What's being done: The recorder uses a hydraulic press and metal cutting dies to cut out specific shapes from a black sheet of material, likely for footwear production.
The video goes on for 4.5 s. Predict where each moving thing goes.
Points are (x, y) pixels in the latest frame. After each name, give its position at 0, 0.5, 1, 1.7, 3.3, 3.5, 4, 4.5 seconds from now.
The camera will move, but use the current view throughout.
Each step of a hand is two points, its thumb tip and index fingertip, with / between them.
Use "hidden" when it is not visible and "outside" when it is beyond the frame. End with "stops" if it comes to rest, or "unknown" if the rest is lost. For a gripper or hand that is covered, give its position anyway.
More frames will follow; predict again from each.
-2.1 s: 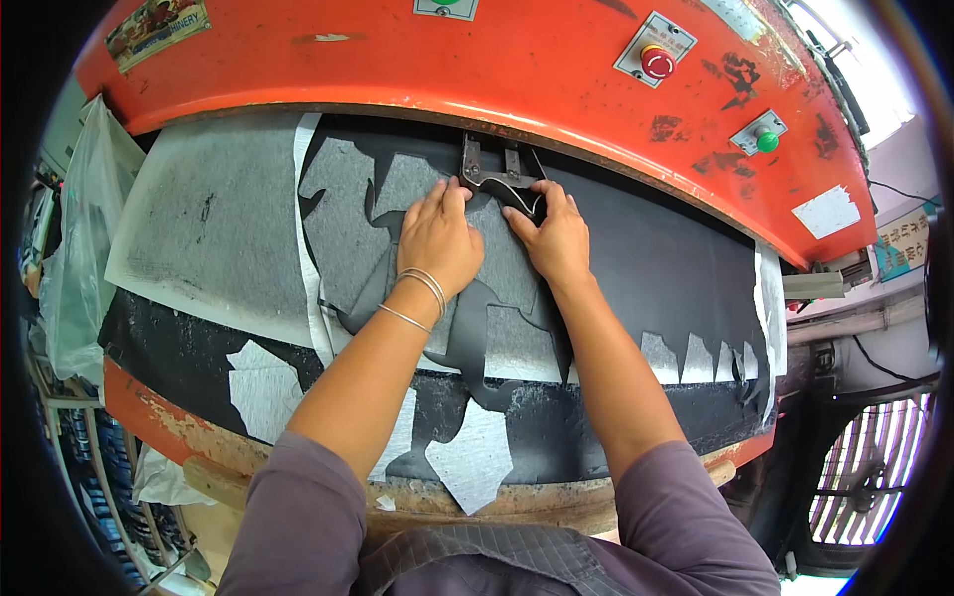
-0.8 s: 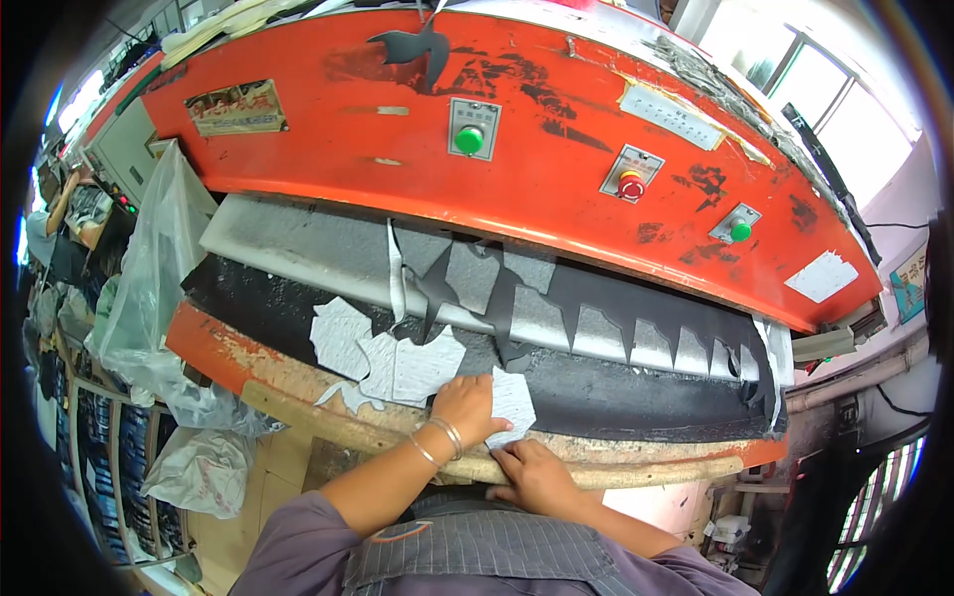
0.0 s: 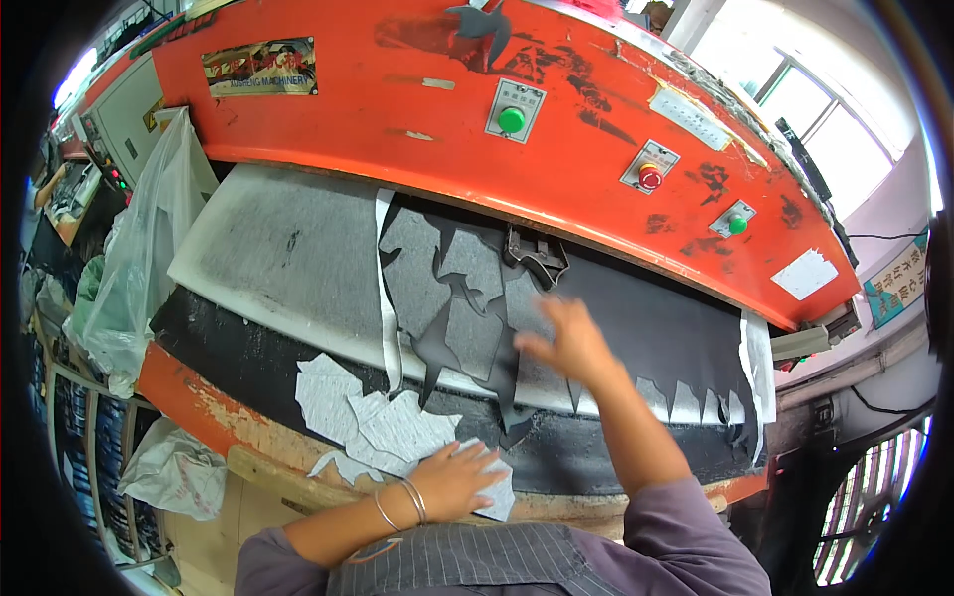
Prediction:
metal cutting die: (535, 255) (525, 238) (535, 414) (635, 431) (594, 321) (594, 320) (592, 318) hidden
cut piece with pale backing: (486, 480) (440, 463) (449, 397) stops
cut piece with pale backing: hidden hidden hidden (558, 468) (520, 474) stops
left hand: (487, 504)/(506, 471) (437, 476)/(446, 442) (537, 439)/(518, 385) (559, 478)/(551, 476) (552, 344)/(557, 311) (554, 342)/(558, 314) (552, 343)/(559, 314) (563, 186)/(547, 198)
right hand: (521, 344)/(537, 306) (513, 265)/(529, 243) (546, 461)/(534, 419) (637, 472)/(619, 446) (596, 371)/(605, 334) (598, 368)/(606, 333) (594, 365)/(606, 326) (804, 251)/(821, 256)

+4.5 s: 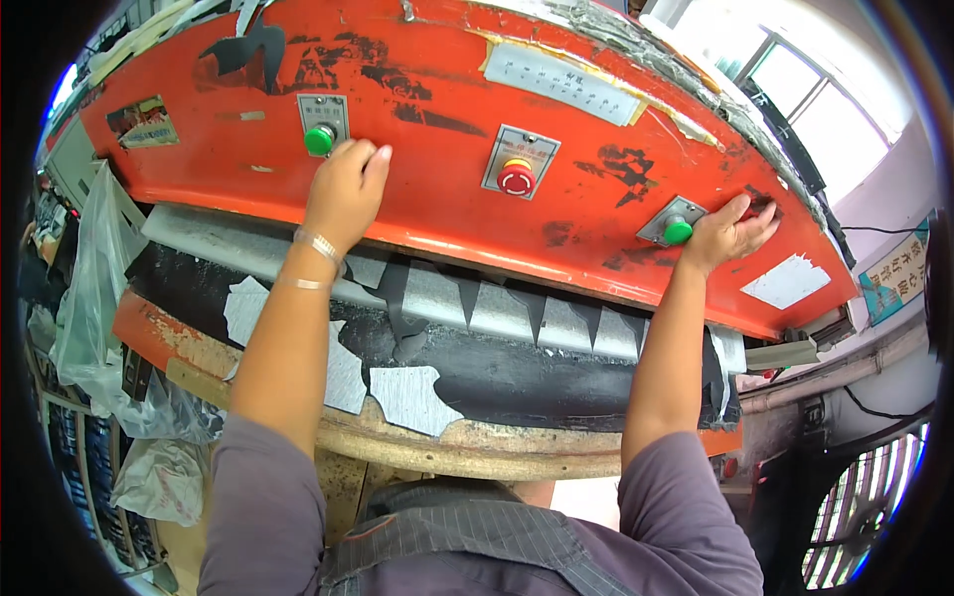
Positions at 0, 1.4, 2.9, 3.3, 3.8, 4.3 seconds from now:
metal cutting die: hidden (490, 250) (497, 209) (490, 210) hidden hidden
cut piece with pale backing: (413, 399) (414, 383) (381, 368) (381, 368) (381, 368) hidden
cut piece with pale backing: hidden hidden (419, 393) (419, 393) (419, 393) (439, 372)
left hand: (382, 153)/(370, 167) (455, 425)/(449, 423) (456, 232)/(457, 209) (454, 235)/(453, 213) (353, 91)/(347, 106) (448, 390)/(436, 331)
right hand: (743, 197)/(773, 204) (471, 315)/(500, 276) (500, 248)/(518, 235) (497, 250)/(512, 233) (653, 119)/(692, 119) (461, 460)/(464, 421)

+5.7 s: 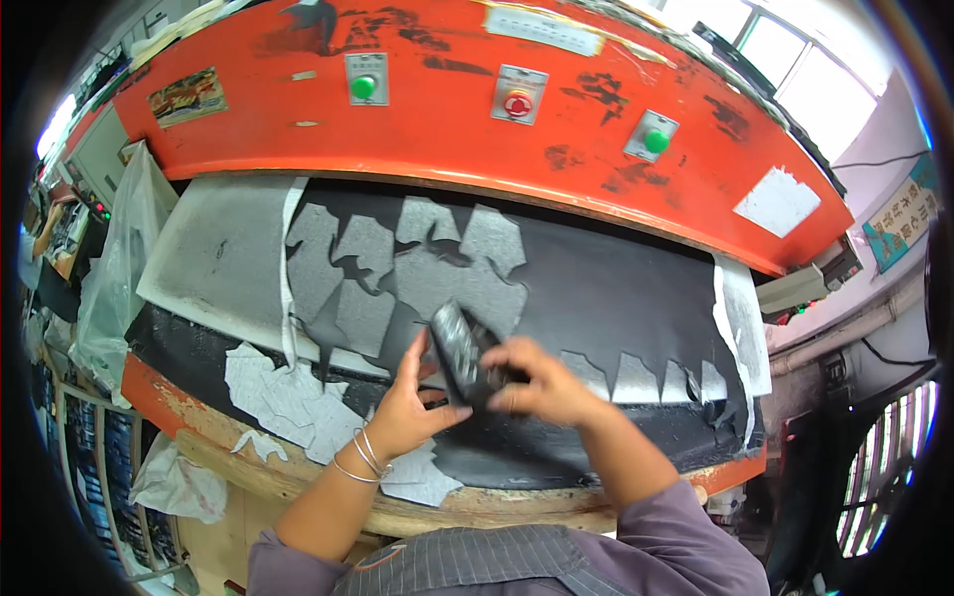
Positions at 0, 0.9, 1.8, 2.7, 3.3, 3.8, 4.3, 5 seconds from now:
metal cutting die: (467, 355) (618, 352) (559, 304) (558, 305) (559, 309) hidden hidden (553, 294)
sliding press table with wooden handle: (455, 432) (455, 432) (455, 432) (455, 432) (455, 432) (455, 432) (509, 413) (484, 429)
cut piece with pale backing: hidden (499, 476) (496, 436) stops
left hand: (465, 411)/(426, 339) (495, 499)/(462, 467) (513, 336)/(514, 300) (515, 336)/(516, 305) (495, 312)/(484, 277) (285, 174)/(286, 202) (521, 526)/(515, 526) (544, 394)/(540, 383)
right hand: (493, 410)/(483, 364) (623, 389)/(613, 367) (565, 351)/(574, 311) (581, 341)/(576, 308) (604, 316)/(626, 277) (756, 201)/(794, 184) (543, 543)/(546, 519) (530, 304)/(560, 273)

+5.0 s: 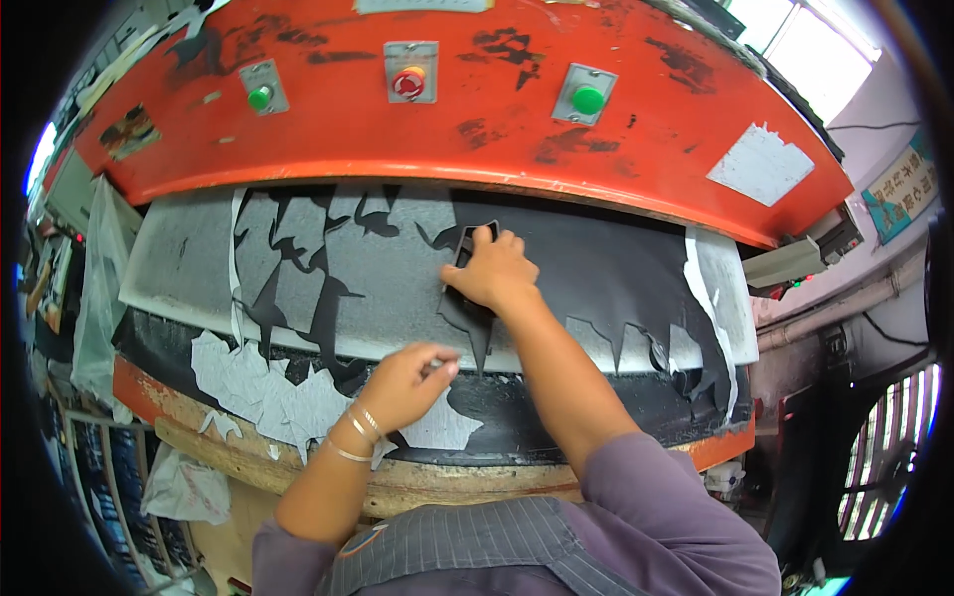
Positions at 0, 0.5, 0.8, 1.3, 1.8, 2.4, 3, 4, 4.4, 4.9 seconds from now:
metal cutting die: (475, 261) (515, 390) (530, 263) (501, 222) (486, 202) (482, 216) hidden (489, 207) (494, 206) (493, 413)
cut piece with pale backing: (440, 422) (440, 422) (440, 422) (440, 422) (440, 422) (440, 422) (411, 387) hidden hidden hidden
cut piece with pale backing: hidden (467, 380) (460, 441) (440, 435) (440, 435) (440, 435) (440, 435) (383, 426) (362, 416) (362, 416)
left hand: (453, 371)/(453, 358) (499, 406)/(491, 360) (462, 405)/(450, 399) (433, 304)/(431, 285) (446, 239)/(440, 200) (299, 160)/(305, 158) (398, 371)/(391, 362) (375, 405)/(360, 383) (432, 402)/(423, 381) (516, 450)/(502, 385)
right hand: (446, 274)/(484, 238) (497, 388)/(495, 374) (541, 301)/(542, 284) (519, 270)/(539, 222) (502, 242)/(513, 216) (554, 180)/(580, 154) (508, 468)/(514, 435) (488, 244)/(512, 194) (500, 247)/(518, 207) (478, 454)/(480, 393)

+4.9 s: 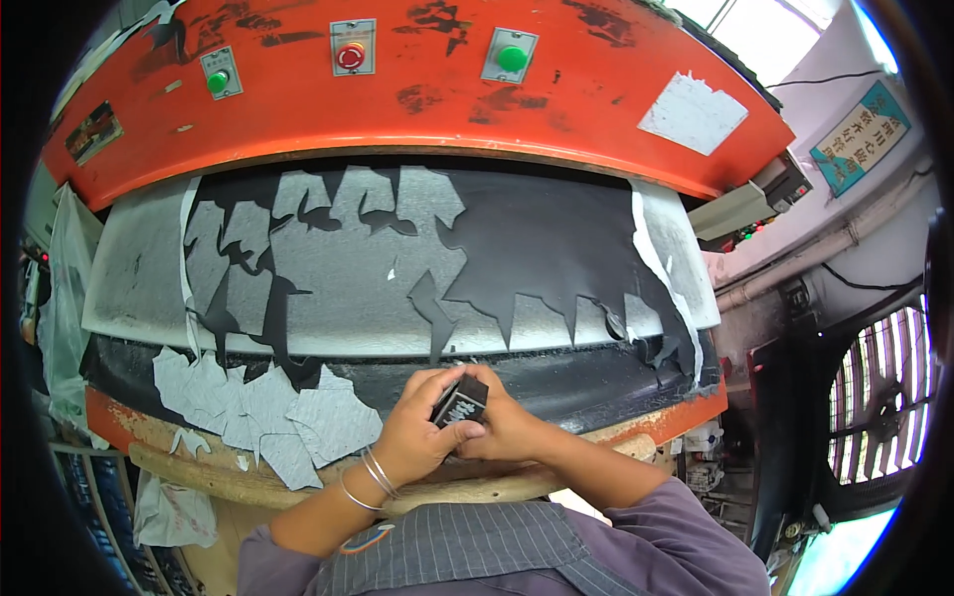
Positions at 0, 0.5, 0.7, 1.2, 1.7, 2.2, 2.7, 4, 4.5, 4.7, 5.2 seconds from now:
metal cutting die: (461, 404) (476, 410) (486, 332) (496, 258) (494, 261) (495, 256) (482, 243) (517, 252) (506, 259) (508, 254) (510, 263)
black cut piece: hidden (428, 398) (406, 421) hidden hidden hidden hidden hidden hidden hidden hidden
left hand: (485, 437)/(464, 372) (406, 380)/(416, 382) (370, 398)/(363, 397) (443, 314)/(427, 270) (453, 300)/(450, 251) (455, 295)/(457, 243) (444, 287)/(447, 232) (450, 297)/(428, 245) (458, 295)/(447, 241) (452, 278)/(456, 229) (470, 308)/(469, 283)
right hand: (450, 446)/(443, 384) (492, 455)/(467, 427) (516, 367)/(501, 356) (529, 297)/(508, 252) (531, 288)/(540, 243) (532, 280)/(545, 243) (526, 270)/(541, 230) (542, 255)/(548, 260) (516, 323)/(535, 267) (517, 325)/(529, 280) (515, 306)/(536, 275)

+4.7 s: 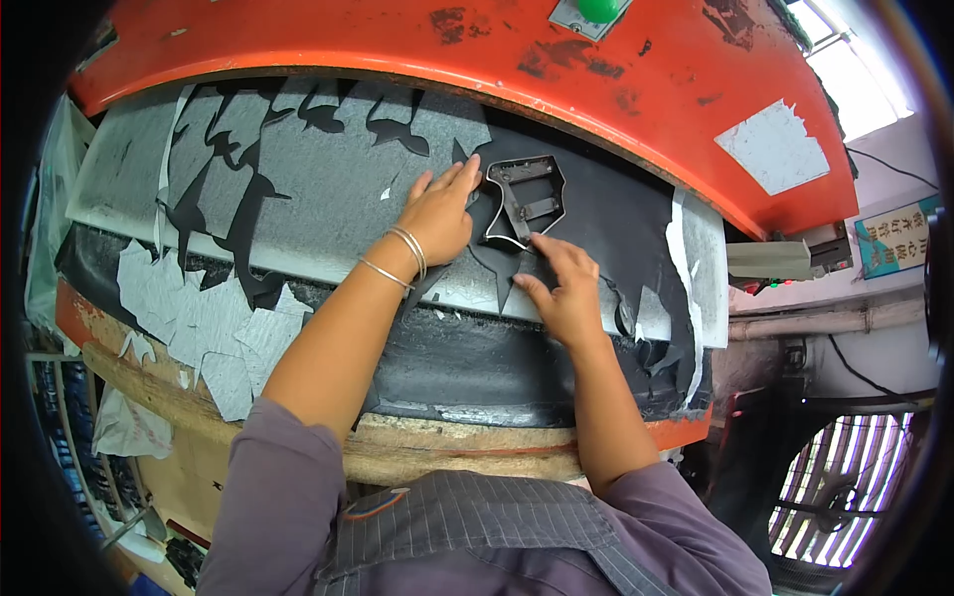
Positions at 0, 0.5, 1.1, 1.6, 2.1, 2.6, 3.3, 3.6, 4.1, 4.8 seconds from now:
metal cutting die: (525, 200) (525, 209) (518, 220) (520, 214) (515, 212) (513, 150) (513, 150) (513, 150) (566, 289) (547, 163)
sliding press table with wooden handle: (395, 358) (395, 358) (395, 358) (395, 358) (395, 358) (395, 358) (396, 273) (391, 347) stops
left hand: (454, 211)/(473, 156) (465, 249)/(472, 220) (452, 238)/(454, 223) (448, 249)/(457, 219) (443, 240)/(438, 200) (152, 11)/(156, 37) (435, 395)/(424, 381) (421, 409)/(425, 402) (512, 359)/(519, 258) (477, 420)/(479, 398)
right hand: (515, 283)/(542, 235) (518, 261)/(551, 232) (532, 270)/(549, 225) (532, 267)/(554, 225) (529, 266)/(556, 202) (594, 38)/(630, 37) (478, 415)/(472, 371) (520, 282)/(496, 194) (545, 354)/(557, 291) (531, 179)/(566, 173)

